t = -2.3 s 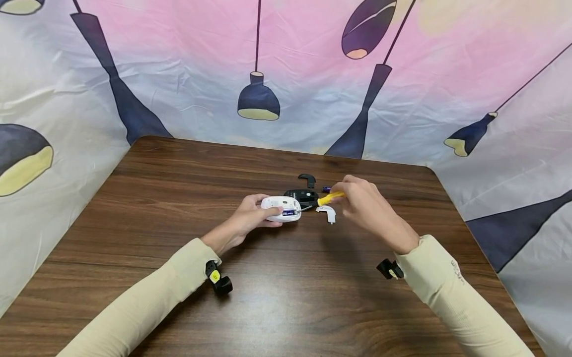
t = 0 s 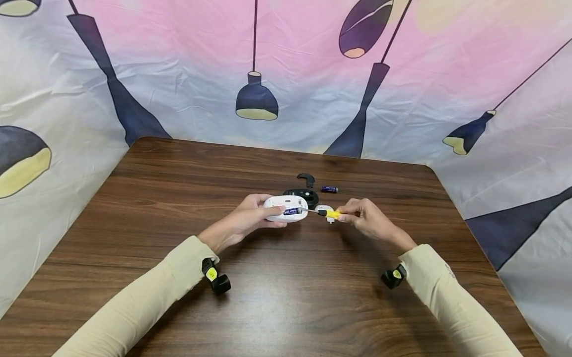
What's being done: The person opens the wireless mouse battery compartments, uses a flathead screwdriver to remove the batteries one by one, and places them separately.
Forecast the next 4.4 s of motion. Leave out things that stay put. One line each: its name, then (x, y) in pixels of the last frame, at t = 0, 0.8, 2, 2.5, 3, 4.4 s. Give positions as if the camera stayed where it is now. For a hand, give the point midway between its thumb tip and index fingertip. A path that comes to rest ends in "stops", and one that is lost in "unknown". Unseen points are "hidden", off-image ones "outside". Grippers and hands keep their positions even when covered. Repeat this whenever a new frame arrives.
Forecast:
yellow-handled screwdriver: (325, 213) (326, 212) (354, 194) (362, 194) stops
right hand: (330, 215) (330, 216) (357, 205) (361, 206) (357, 207) (344, 208)

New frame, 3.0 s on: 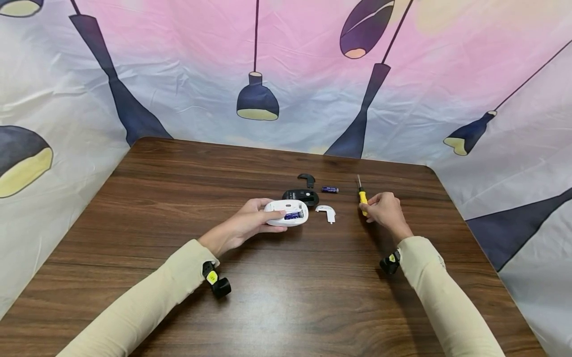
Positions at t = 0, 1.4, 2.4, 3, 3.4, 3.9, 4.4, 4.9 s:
blue battery: (293, 215) (294, 216) (297, 217) (298, 216) (307, 213) (325, 206) (343, 206) (346, 208)
right hand: (358, 208) (345, 208) (294, 215) (297, 214) (306, 210) (326, 204) (341, 204) (346, 206)

